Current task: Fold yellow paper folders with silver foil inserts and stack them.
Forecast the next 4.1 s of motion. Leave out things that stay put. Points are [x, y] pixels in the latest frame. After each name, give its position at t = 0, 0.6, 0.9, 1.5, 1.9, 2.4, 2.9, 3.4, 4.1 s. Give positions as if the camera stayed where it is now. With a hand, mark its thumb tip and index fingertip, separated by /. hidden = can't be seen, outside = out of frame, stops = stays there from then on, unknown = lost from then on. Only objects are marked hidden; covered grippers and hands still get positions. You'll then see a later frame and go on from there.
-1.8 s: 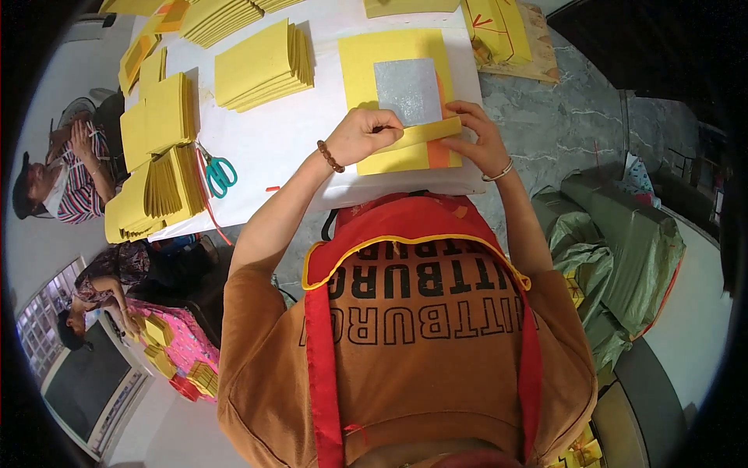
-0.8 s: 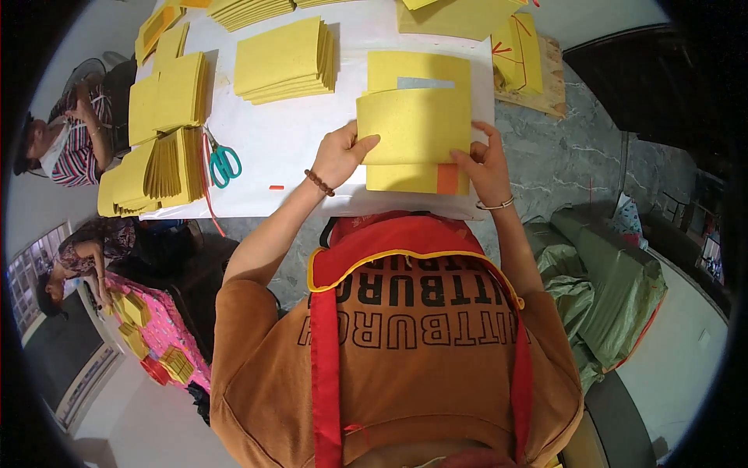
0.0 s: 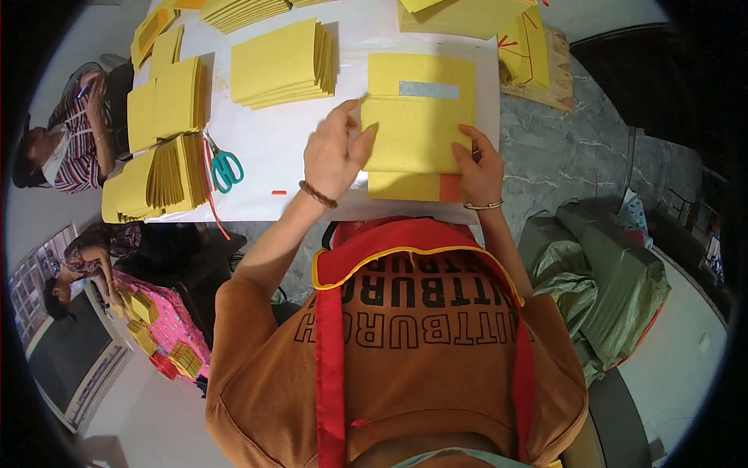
yellow paper folder with silver foil: [417, 135] [417, 131] [417, 128] [312, 63] [288, 65] [278, 63] [267, 61] stops
left hand: [369, 136]/[360, 115] [430, 167]/[436, 129] [423, 175]/[441, 141] [288, 92]/[304, 57] [296, 94]/[302, 63] [285, 95]/[294, 55] [406, 198]/[423, 171] [409, 190]/[410, 177] [409, 163]/[407, 161]
right hand: [454, 147]/[459, 130] [427, 173]/[435, 139] [433, 168]/[441, 136] [504, 134]/[500, 121] [476, 142]/[473, 131] [458, 156]/[457, 141] [460, 147]/[457, 133] [474, 143]/[458, 136] [475, 140]/[460, 134]

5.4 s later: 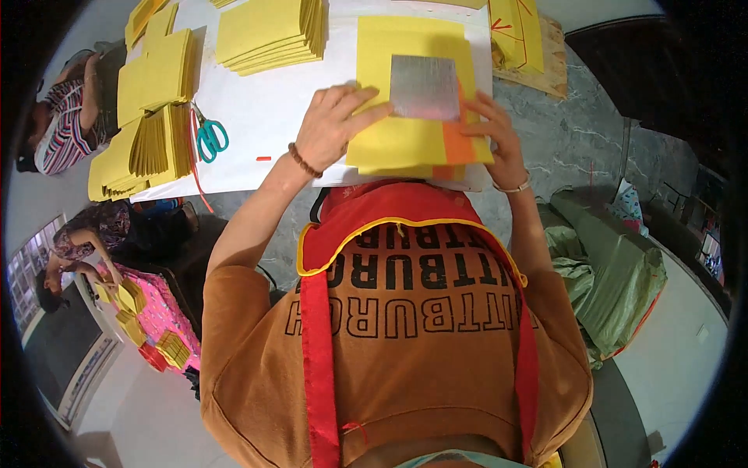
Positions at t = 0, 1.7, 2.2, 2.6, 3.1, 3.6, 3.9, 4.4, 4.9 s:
yellow paper folder with silver foil: [418, 99] [412, 88] [411, 84] [324, 5] [273, 21] [265, 20] [254, 18] stops
left hand: [367, 126]/[386, 102] [420, 120]/[434, 89] [417, 117]/[436, 87] [301, 36]/outside [262, 45]/[290, 20] [265, 60]/[280, 16] [281, 61]/[296, 16] [382, 99]/[364, 65] [382, 100]/[355, 67]
right hand: [469, 137]/[466, 123] [451, 109]/[459, 93] [456, 139]/[463, 101] [458, 136]/[502, 101] [463, 152]/[485, 127] [459, 165]/[481, 132] [461, 147]/[479, 114] [451, 141]/[463, 110] [463, 133]/[474, 114]

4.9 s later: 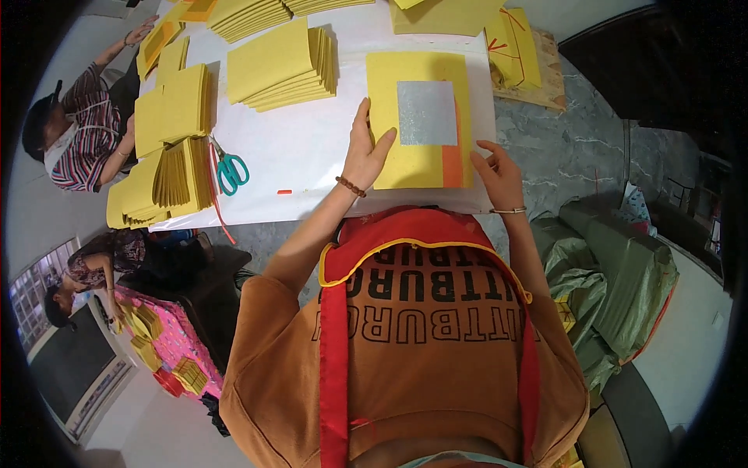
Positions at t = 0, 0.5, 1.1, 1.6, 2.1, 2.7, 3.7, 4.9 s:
left hand: [394, 133]/[367, 102] [387, 114]/[366, 97] [381, 115]/[362, 97] [416, 194]/[435, 156] [419, 188]/[435, 152] [418, 189]/[432, 154] [419, 156]/[413, 156] [409, 175]/[409, 172]
right hand: [471, 159]/[479, 140] [479, 118]/[463, 107] [474, 109]/[459, 99] [467, 147]/[457, 126] [454, 153]/[449, 127] [454, 169]/[449, 153] [458, 166]/[463, 140] [460, 172]/[475, 136]

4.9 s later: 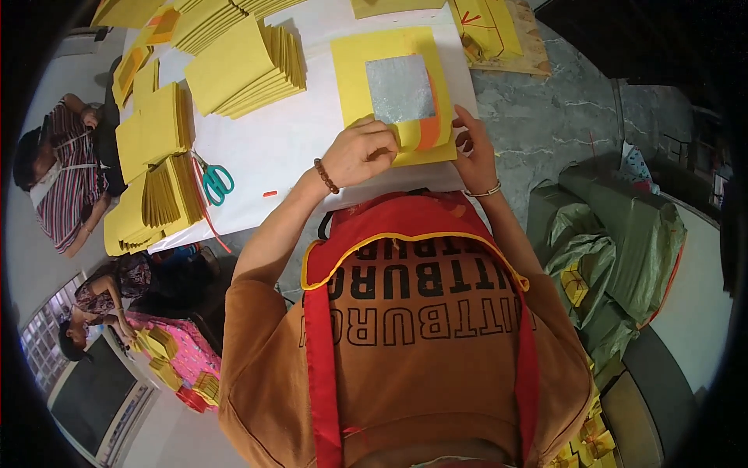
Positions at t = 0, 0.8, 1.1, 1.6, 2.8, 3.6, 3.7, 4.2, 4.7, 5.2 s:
left hand: [389, 159]/[389, 155] [396, 150]/[419, 133] [398, 170]/[419, 144] [391, 154]/[413, 135] [396, 169]/[413, 145] [396, 174]/[414, 145] [395, 174]/[414, 143] [395, 170]/[411, 142] [401, 163]/[412, 139] [400, 160]/[412, 141]
right hand: [443, 148]/[453, 109] [459, 134]/[460, 112] [460, 141]/[457, 122] [468, 135]/[463, 118] [462, 136]/[459, 120] [447, 142]/[447, 128] [447, 141]/[447, 126] [442, 132]/[445, 120] [442, 129]/[446, 117] [443, 128]/[450, 114]

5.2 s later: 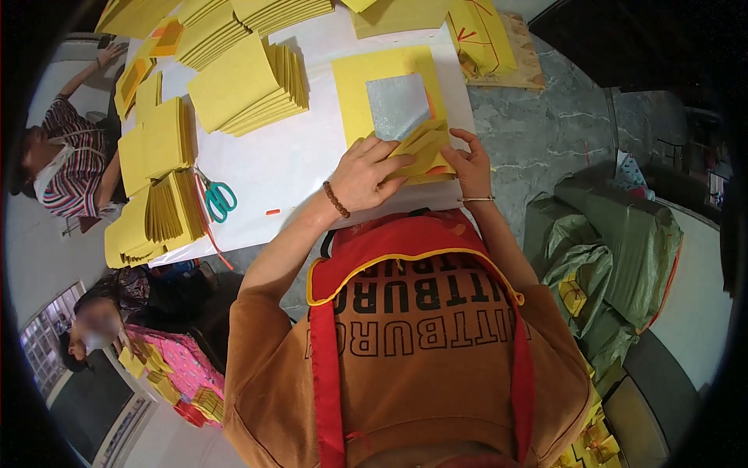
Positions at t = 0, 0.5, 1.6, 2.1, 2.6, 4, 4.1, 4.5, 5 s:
yellow paper folder with silver foil: [393, 112] [392, 112] [395, 110] [425, 89] [406, 97] [406, 110] [422, 114] [410, 118] [398, 132]
left hand: [400, 179]/[412, 159] [407, 176]/[410, 156] [397, 183]/[405, 166] [349, 111]/[313, 69] [340, 105]/[335, 83] [348, 80]/[357, 53] [372, 85]/[384, 55] [355, 145]/[382, 124] [366, 161]/[374, 147]
right hand: [442, 146]/[448, 131] [441, 143]/[448, 129] [455, 106]/[430, 111] [487, 112]/[477, 73] [481, 114]/[474, 66] [509, 132]/[480, 98] [484, 117]/[466, 96] [451, 123]/[440, 118] [454, 157]/[449, 140]

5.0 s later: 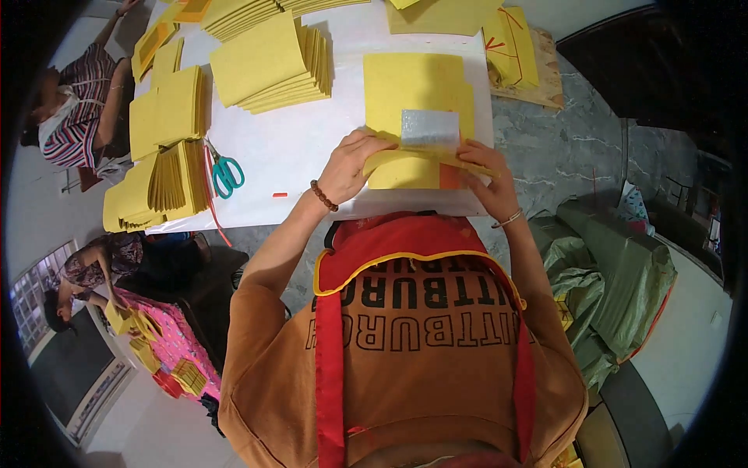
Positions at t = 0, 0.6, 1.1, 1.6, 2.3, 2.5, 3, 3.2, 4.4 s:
yellow paper folder with silver foil: [418, 135] [424, 116] [423, 116] [423, 121] [422, 107] [276, 47] [287, 59] [294, 65] hidden
stack of folded yellow folders: [271, 67] [271, 67] [271, 67] [271, 67] [271, 67] [271, 67] [285, 70] [293, 77] [293, 82]
left hand: [383, 159]/[393, 146] [389, 126]/[380, 102] [434, 141]/[444, 111] [436, 151]/[444, 116] [423, 135]/[436, 106] [273, 78]/[279, 42] [281, 91]/[280, 58] [268, 89]/[264, 78] [292, 130]/[261, 82]
right hand: [470, 168]/[468, 151] [461, 135]/[467, 113] [463, 136]/[468, 115] [459, 140]/[468, 135] [477, 119]/[477, 120] [455, 116]/[447, 110] [305, 58]/[325, 40] [312, 69]/[333, 52] [324, 110]/[338, 52]

